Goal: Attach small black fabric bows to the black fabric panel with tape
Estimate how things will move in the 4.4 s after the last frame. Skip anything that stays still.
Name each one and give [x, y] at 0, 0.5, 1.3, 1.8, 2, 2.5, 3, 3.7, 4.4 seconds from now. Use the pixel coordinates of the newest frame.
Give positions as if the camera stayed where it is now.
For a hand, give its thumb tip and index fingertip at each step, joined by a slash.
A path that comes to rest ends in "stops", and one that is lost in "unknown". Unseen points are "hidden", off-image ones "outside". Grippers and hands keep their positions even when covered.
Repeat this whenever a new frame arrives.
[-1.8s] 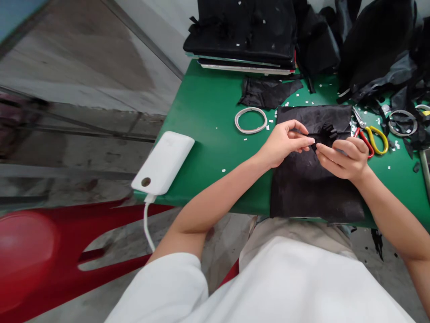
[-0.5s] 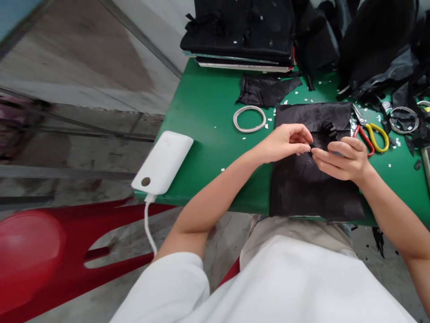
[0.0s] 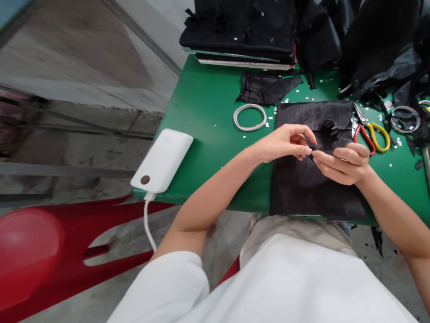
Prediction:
small black fabric bow: [312, 153] [316, 149] [318, 148] [318, 145] [317, 145] [317, 147] stops
left hand: [317, 155]/[313, 146] [326, 152]/[311, 155] [327, 147]/[310, 151] [321, 146]/[313, 147] [318, 144]/[313, 148] [315, 149]/[312, 155] [318, 151]/[315, 155] [318, 152]/[313, 154] [326, 149]/[310, 151]
right hand: [314, 160]/[317, 168] [320, 153]/[320, 160] [321, 147]/[321, 142] [322, 143]/[320, 143] [320, 143]/[319, 145] [318, 146]/[318, 152] [320, 146]/[321, 154] [323, 146]/[322, 154] [317, 144]/[325, 152]

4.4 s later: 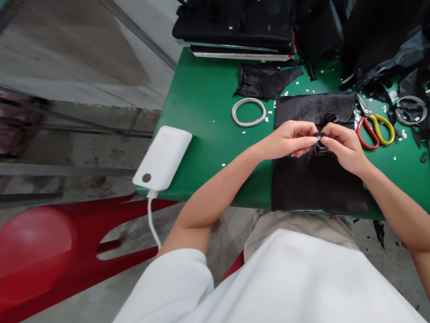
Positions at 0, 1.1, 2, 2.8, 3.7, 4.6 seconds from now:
small black fabric bow: [320, 144] [318, 141] [317, 141] [317, 142] [323, 141] [307, 136]
left hand: [328, 143]/[311, 145] [318, 136]/[313, 141] [314, 137]/[312, 143] [313, 137]/[311, 143] [277, 121]/[285, 126] [308, 141]/[306, 138]

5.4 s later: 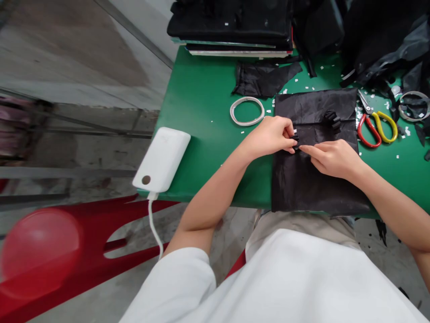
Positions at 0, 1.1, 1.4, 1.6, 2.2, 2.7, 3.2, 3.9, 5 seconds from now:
left hand: [296, 145]/[292, 141] [283, 132]/[293, 137] [284, 130]/[287, 135] [287, 130]/[284, 137] [295, 132]/[285, 134] [281, 117]/[279, 121] [281, 118]/[278, 117] [291, 122]/[298, 119] [285, 114]/[286, 118]
right hand: [311, 154]/[300, 150] [311, 154]/[309, 159] [309, 158]/[297, 153] [310, 159]/[295, 150] [311, 161]/[296, 149] [311, 161]/[297, 149] [312, 160]/[296, 149] [316, 149]/[321, 158] [372, 121]/[378, 116]

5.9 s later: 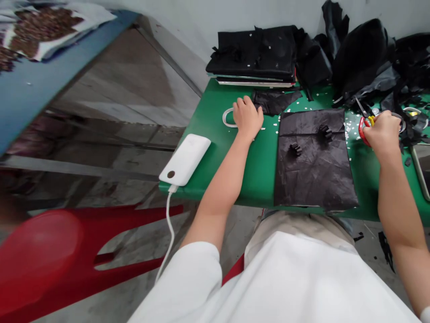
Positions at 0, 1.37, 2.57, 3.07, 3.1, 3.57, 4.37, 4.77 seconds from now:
red and yellow handled scissors: [367, 122] hidden [366, 122] [362, 123] [361, 125] [334, 140] [317, 146] [322, 136]
wide black fabric scrap: [274, 101] [309, 112] [324, 121] [324, 122] [323, 123] [314, 124] [298, 101] [299, 98]
left hand: [261, 108]/[254, 103] [296, 113]/[290, 105] [301, 114]/[302, 120] [300, 113]/[302, 116] [302, 115]/[303, 116] [320, 143]/[319, 137] [293, 101]/[301, 98] [300, 93]/[309, 91]

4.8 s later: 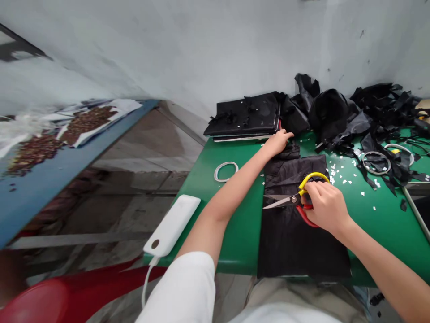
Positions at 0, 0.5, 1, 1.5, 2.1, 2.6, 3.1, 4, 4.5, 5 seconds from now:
red and yellow handled scissors: [300, 198] [302, 195] [302, 195] [303, 194] [338, 177] [335, 176] [333, 175] [345, 171] [347, 167] [322, 178]
long black fabric strip: [293, 133] [280, 119] [289, 132] [290, 138] [303, 166] [297, 168] [294, 165] [317, 190] [317, 189] [302, 177]
left hand: [287, 141]/[295, 137] [276, 116]/[276, 119] [262, 114]/[266, 115] [265, 118]/[268, 120] [295, 150]/[298, 158] [310, 180]/[305, 174] [302, 173]/[298, 172] [325, 203]/[314, 199] [323, 203]/[314, 202] [308, 179]/[299, 181]
right hand: [309, 193]/[305, 197] [309, 192]/[308, 195] [308, 193]/[307, 193] [310, 192]/[308, 191] [312, 179]/[329, 179] [310, 178]/[326, 179] [305, 180]/[323, 181] [317, 167]/[334, 174] [321, 163]/[335, 169] [301, 187]/[320, 185]

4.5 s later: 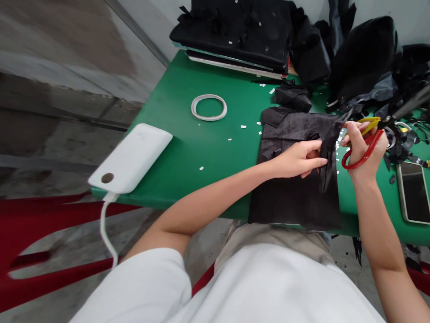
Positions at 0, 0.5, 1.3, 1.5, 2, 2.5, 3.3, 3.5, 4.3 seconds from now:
red and yellow handled scissors: [376, 130] [341, 138] [342, 138] [350, 136] [350, 135] [327, 139] [325, 140] [324, 141] [322, 143]
long black fabric strip: [330, 149] [318, 131] [320, 131] [322, 135] [323, 139] [299, 103] [306, 110] [305, 110] [302, 111]
left hand: [334, 164]/[322, 162] [331, 133]/[312, 137] [324, 144]/[315, 146] [320, 141]/[310, 144] [323, 149]/[311, 152] [305, 101]/[293, 110] [316, 117]/[300, 121] [317, 116]/[299, 121] [314, 115]/[295, 119]
right hand: [349, 118]/[355, 132] [315, 142]/[332, 146] [317, 138]/[335, 142] [325, 134]/[340, 141] [327, 132]/[340, 139] [307, 147]/[326, 139] [312, 142]/[324, 139] [313, 140]/[323, 139] [312, 140]/[327, 156]

